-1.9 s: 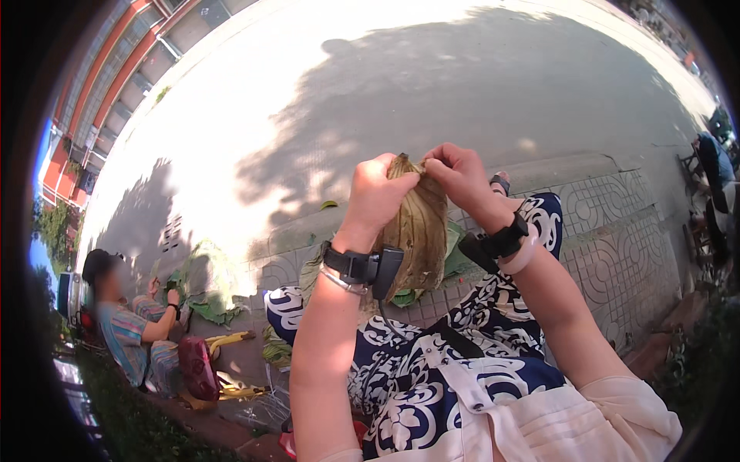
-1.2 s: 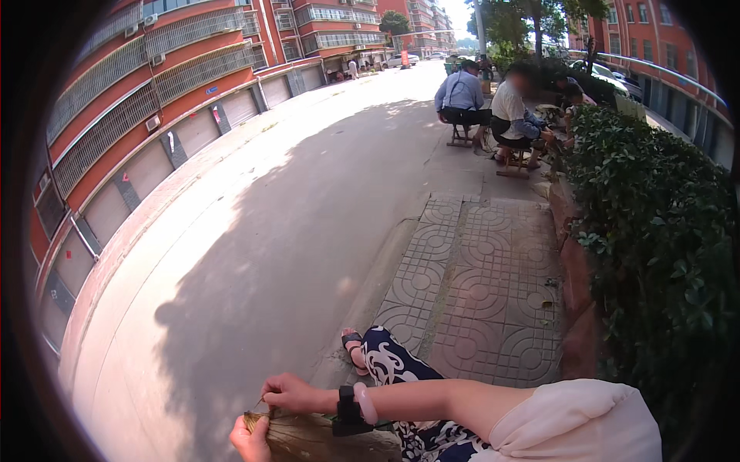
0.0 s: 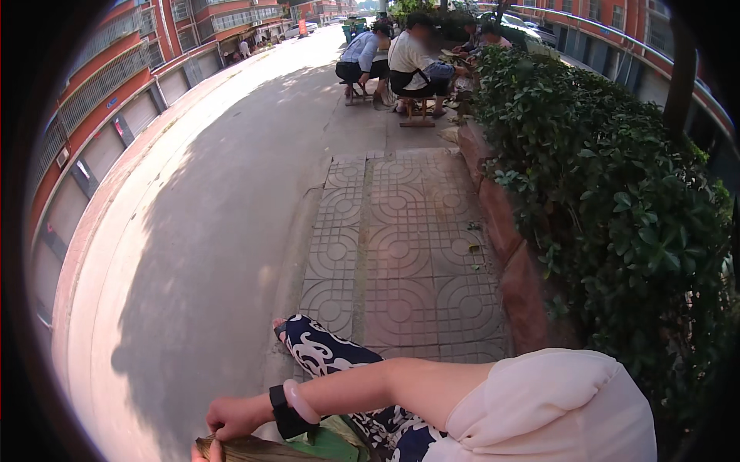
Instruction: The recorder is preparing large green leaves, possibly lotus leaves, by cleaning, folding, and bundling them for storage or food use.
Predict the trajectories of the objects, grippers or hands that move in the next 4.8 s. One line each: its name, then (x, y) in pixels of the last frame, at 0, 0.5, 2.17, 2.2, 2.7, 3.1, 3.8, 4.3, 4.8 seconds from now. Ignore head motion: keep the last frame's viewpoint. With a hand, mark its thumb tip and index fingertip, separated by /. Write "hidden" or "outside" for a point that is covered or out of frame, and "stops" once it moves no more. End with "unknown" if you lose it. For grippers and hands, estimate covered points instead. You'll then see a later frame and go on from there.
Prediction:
dried brown lotus leaf: (260, 452) (269, 453) outside outside outside outside outside outside outside
bunch of dried leaf strips: hidden hidden hidden hidden (208, 397) (232, 374) (250, 458) outside outside
left hand: (213, 442)/(216, 443) (213, 438)/(209, 439) (224, 447)/(223, 449) (222, 452)/(221, 454) outside unknown
right hand: (222, 438)/(220, 435) (218, 431)/(220, 429) (230, 440)/(239, 448) (229, 439)/(238, 447) (224, 321)/(223, 331) (236, 277)/(232, 283) outside/(194, 457) outside (210, 456)/(211, 452)

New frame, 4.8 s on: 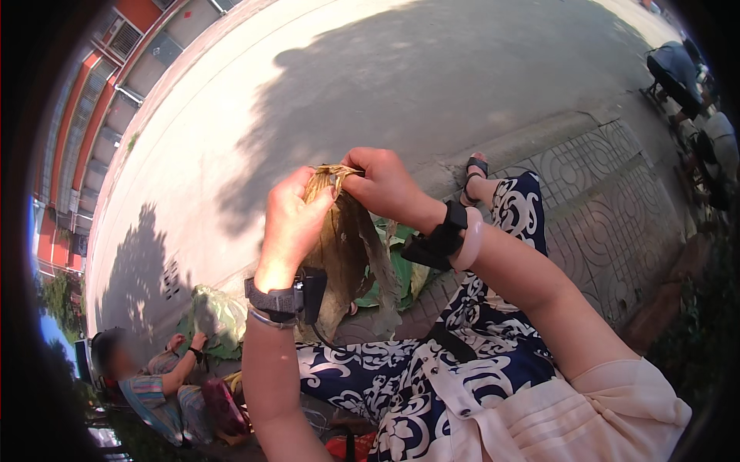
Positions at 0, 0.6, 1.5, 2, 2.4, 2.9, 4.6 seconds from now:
dried brown lotus leaf: (340, 248) (291, 240) (248, 250) (237, 231) (228, 261) (304, 227) (334, 253)
bunch of dried leaf strips: (379, 254) (380, 186) (392, 187) (418, 202) (404, 228) (396, 236) (416, 222)
left hand: (328, 189)/(329, 181) (254, 191)/(252, 185) (148, 219)/(148, 209) (135, 211)/(137, 204) (188, 200)/(187, 192) (299, 182)/(305, 171) (314, 192)/(313, 188)
right hand: (343, 177)/(346, 175) (410, 147)/(414, 153) (445, 178)/(445, 183) (470, 188)/(468, 187) (427, 181)/(424, 183) (374, 172)/(374, 171) (400, 169)/(408, 169)

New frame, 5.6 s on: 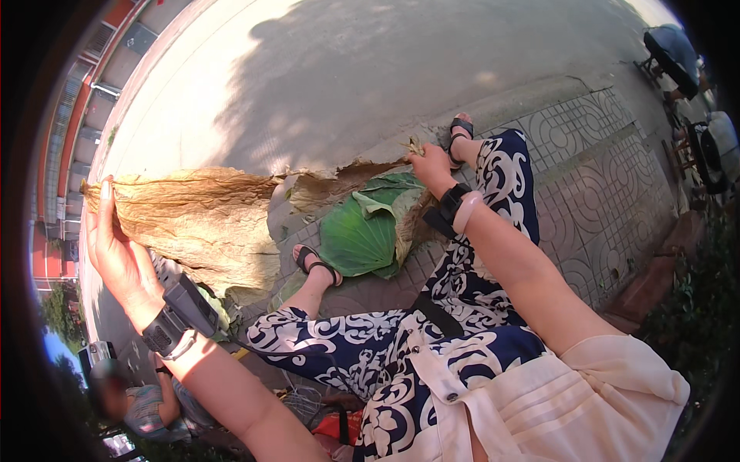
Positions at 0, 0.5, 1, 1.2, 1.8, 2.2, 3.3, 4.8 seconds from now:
dried brown lotus leaf: (202, 223) (175, 199) (299, 221) (320, 245) (310, 211) (313, 228) (186, 215) (325, 227)
bunch of dried leaf strips: (387, 191) (408, 200) (374, 206) (370, 213) (366, 234) (376, 223) (419, 196) (404, 248)
left hand: (105, 191)/(107, 174) (115, 183)/(117, 166) (262, 159)/(271, 150) (295, 158)/(302, 148) (299, 172)/(298, 165) (293, 178)/(292, 170) (115, 231)/(113, 219) (314, 167)/(310, 165)
right hand: (411, 156)/(419, 155) (411, 150)/(421, 151) (345, 138)/(351, 141) (319, 161)/(316, 154) (322, 164)/(328, 165) (335, 160)/(347, 153) (416, 134)/(426, 137) (330, 168)/(329, 159)

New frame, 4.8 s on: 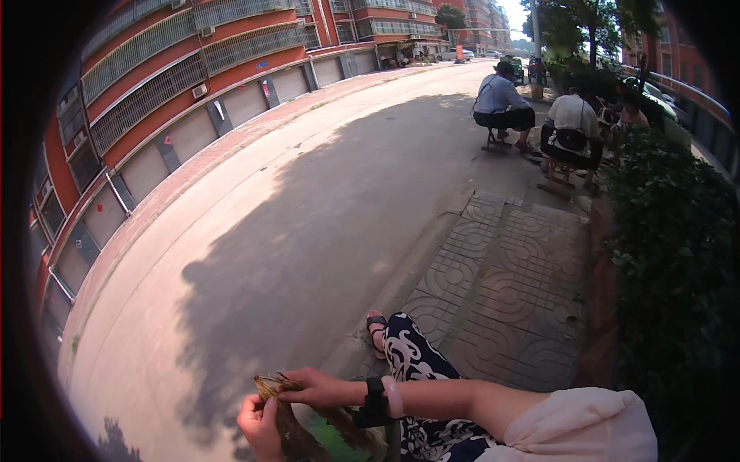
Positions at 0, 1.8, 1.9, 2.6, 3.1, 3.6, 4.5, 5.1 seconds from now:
dried brown lotus leaf: (295, 433) hidden hidden hidden (186, 448) (247, 425) (264, 448) (306, 422)
bunch of dried leaf strips: (353, 430) (309, 398) (310, 393) (315, 403) (367, 413) (340, 422) (333, 442) (340, 433)
left hand: (271, 400)/(269, 399) (218, 409)/(218, 402) (200, 415)/(188, 402) unknown
right hand: (281, 398)/(279, 392) (331, 377)/(330, 374) (336, 376)/(336, 371) (344, 376)/(344, 373) (341, 377)/(350, 374) (315, 378)/(319, 382) (300, 418)/(296, 414) (305, 409)/(303, 408)

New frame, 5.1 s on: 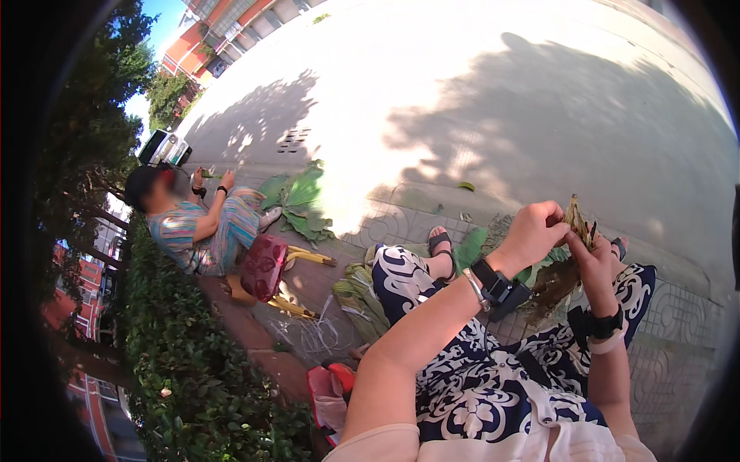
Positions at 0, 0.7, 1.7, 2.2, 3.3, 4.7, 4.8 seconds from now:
dried brown lotus leaf: (555, 243) (537, 244) (539, 244) (506, 176) (449, 145) (552, 240) (553, 240)
bunch of dried leaf strips: (557, 283) (548, 279) (556, 277) (540, 271) (552, 292) (569, 280) (568, 281)
left hand: (566, 227)/(560, 226) (548, 217)/(544, 215) (554, 228)/(552, 227) (486, 142)/(485, 139) (440, 110)/(442, 112) (566, 225)/(563, 225) (566, 225)/(562, 226)
right hand: (571, 236)/(567, 232) (557, 231)/(565, 236) (568, 236)/(575, 232) (577, 245)/(582, 252) (580, 255)/(582, 258) (572, 232)/(570, 230) (573, 231)/(569, 228)

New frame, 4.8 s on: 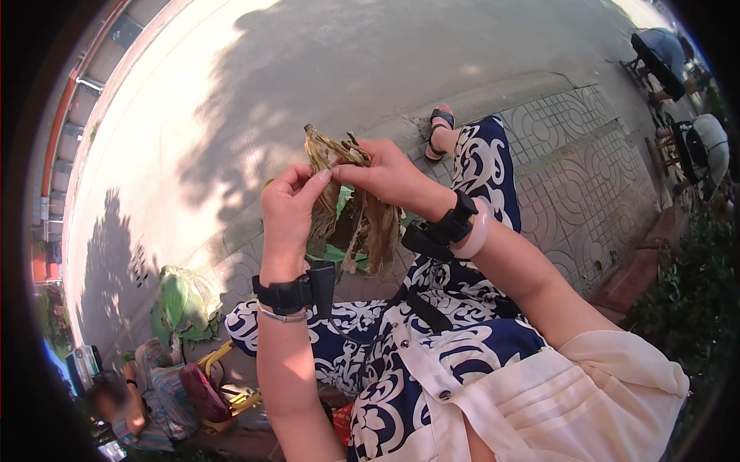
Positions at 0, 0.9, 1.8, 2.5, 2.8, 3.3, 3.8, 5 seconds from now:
dried brown lotus leaf: (324, 199) (323, 206) (324, 198) (227, 192) (214, 192) (142, 216) (241, 190) (315, 188)
bunch of dried leaf strips: (376, 219) (378, 223) (376, 209) (387, 225) (396, 214) (402, 220) (377, 211) (354, 227)
left hand: (324, 172)/(324, 175) (295, 175)/(300, 171) (301, 183)/(304, 182) (169, 190)/(175, 182) (122, 202)/(127, 185) (111, 211)/(118, 202) (234, 177)/(246, 176) (324, 193)/(322, 173)
right hand: (335, 172)/(334, 169) (348, 168)/(356, 170) (343, 162)/(359, 159) (385, 180)/(395, 183) (396, 181)/(407, 182) (407, 178)/(416, 176) (367, 157)/(371, 160) (325, 154)/(322, 170)

